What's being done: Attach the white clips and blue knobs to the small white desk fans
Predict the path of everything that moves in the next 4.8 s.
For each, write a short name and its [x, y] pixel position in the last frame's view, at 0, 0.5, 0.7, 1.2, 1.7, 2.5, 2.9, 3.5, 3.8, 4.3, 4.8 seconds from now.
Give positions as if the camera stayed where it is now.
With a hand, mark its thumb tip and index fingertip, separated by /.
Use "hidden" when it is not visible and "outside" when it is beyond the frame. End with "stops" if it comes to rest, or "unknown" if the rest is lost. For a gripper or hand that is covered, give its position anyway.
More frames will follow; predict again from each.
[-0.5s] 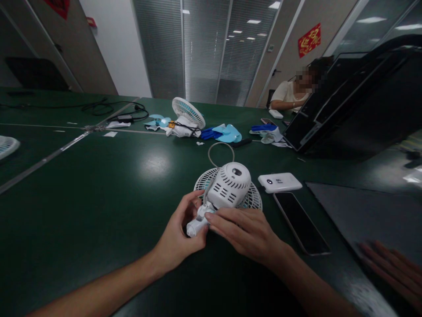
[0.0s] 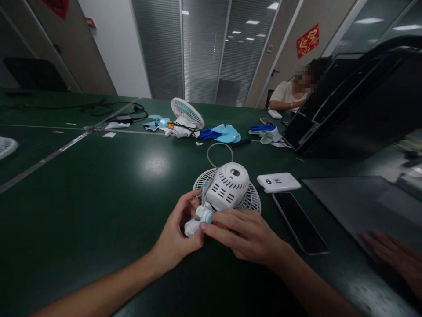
right hand: [224, 232]/[206, 229] [224, 230]/[206, 226] [224, 231]/[207, 225] [219, 228]/[206, 218] [220, 227]/[206, 218] [218, 227]/[204, 218] [224, 231]/[205, 226] [223, 229]/[204, 223] [217, 225]/[202, 218] [222, 226]/[204, 222] [223, 230]/[204, 225]

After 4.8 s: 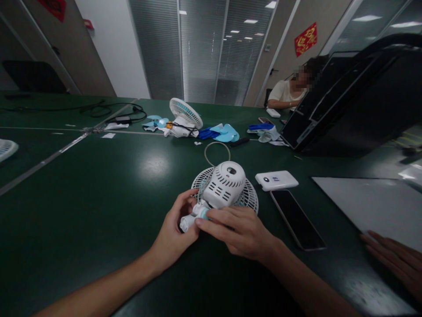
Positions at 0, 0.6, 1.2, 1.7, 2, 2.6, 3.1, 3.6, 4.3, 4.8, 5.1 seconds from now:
white plastic clip: [188, 222] [188, 221] [187, 221] [190, 223] [189, 223] [188, 222] [189, 224] [188, 223] [183, 217] stops
left hand: [200, 220]/[198, 194] [200, 220]/[199, 193] [200, 218]/[198, 192] [201, 222]/[199, 195] [200, 221]/[198, 194] [200, 220]/[198, 194] [201, 221]/[200, 195] [200, 220]/[199, 194] [195, 213]/[199, 193] [193, 210]/[195, 192] [191, 210]/[193, 191]
right hand: [220, 226]/[201, 222] [218, 227]/[200, 223] [220, 225]/[203, 220] [212, 220]/[214, 224] [222, 224]/[208, 218] [220, 224]/[209, 218] [219, 223]/[213, 219] [223, 226]/[208, 221] [215, 226]/[207, 219] [208, 224]/[209, 223] [210, 223]/[205, 216]

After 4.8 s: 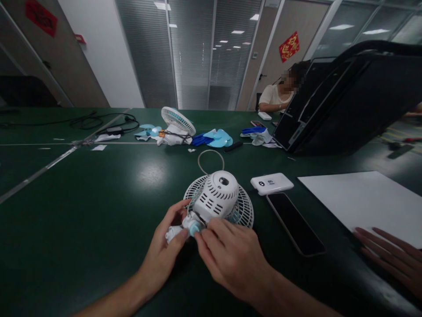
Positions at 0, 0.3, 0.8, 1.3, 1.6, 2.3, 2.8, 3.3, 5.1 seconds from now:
left hand: [187, 224]/[189, 204] [185, 223]/[187, 202] [186, 225]/[188, 203] [186, 226]/[189, 206] [190, 231]/[192, 207] stops
right hand: [202, 238]/[204, 237] [204, 237]/[199, 229] [210, 240]/[196, 232] [207, 236]/[202, 231] [202, 237]/[204, 237] [204, 236]/[206, 239] [206, 235]/[205, 234] [207, 238]/[203, 230] [246, 183]/[242, 192]

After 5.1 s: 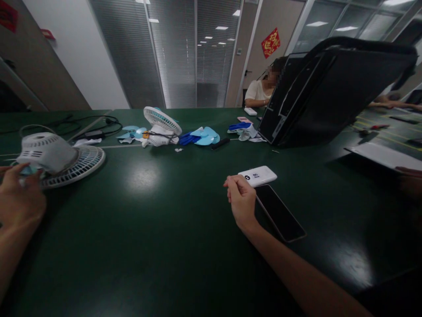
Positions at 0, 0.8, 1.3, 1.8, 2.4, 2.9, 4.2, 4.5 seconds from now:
small white desk fan: hidden [78, 160] [178, 179] [203, 193] [203, 191] [203, 191] [199, 191] [198, 191]
white plastic clip: hidden hidden hidden [171, 233] [166, 225] [169, 216] [174, 217] [174, 221]
light blue knob: hidden hidden hidden hidden [195, 227] [194, 221] [185, 214] [186, 215]
right hand: [229, 178]/[226, 187] [224, 182]/[221, 192] [194, 231]/[183, 222] [169, 286]/[162, 255] [197, 234]/[190, 220] [195, 228]/[188, 219] [194, 227]/[183, 223] [193, 227]/[182, 223]

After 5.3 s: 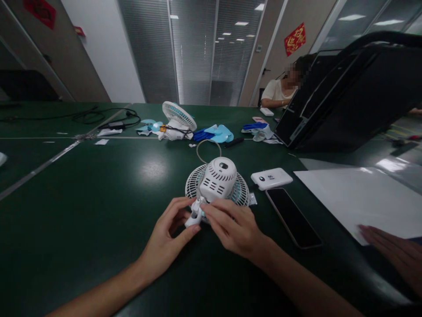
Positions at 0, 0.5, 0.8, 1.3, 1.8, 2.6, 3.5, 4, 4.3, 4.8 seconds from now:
right hand: [214, 217]/[202, 207] [212, 210]/[203, 198] [215, 219]/[205, 208] [212, 215]/[202, 206] [219, 216]/[202, 210] [217, 218]/[202, 210] [213, 215]/[204, 200] [218, 214]/[202, 204] [219, 218]/[202, 210] [220, 214]/[205, 202]

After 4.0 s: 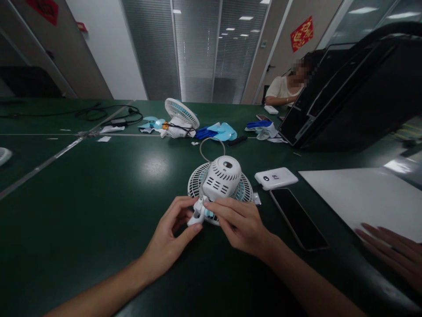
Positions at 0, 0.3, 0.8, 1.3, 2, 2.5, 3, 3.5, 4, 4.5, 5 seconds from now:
right hand: [221, 214]/[206, 204] [223, 218]/[206, 210] [223, 214]/[208, 202] [223, 215]/[211, 198] [222, 223]/[212, 211] [224, 212]/[217, 196] [225, 217]/[216, 202] [224, 220]/[213, 205] [223, 217]/[214, 205] [224, 216]/[215, 198] [222, 221]/[213, 209]

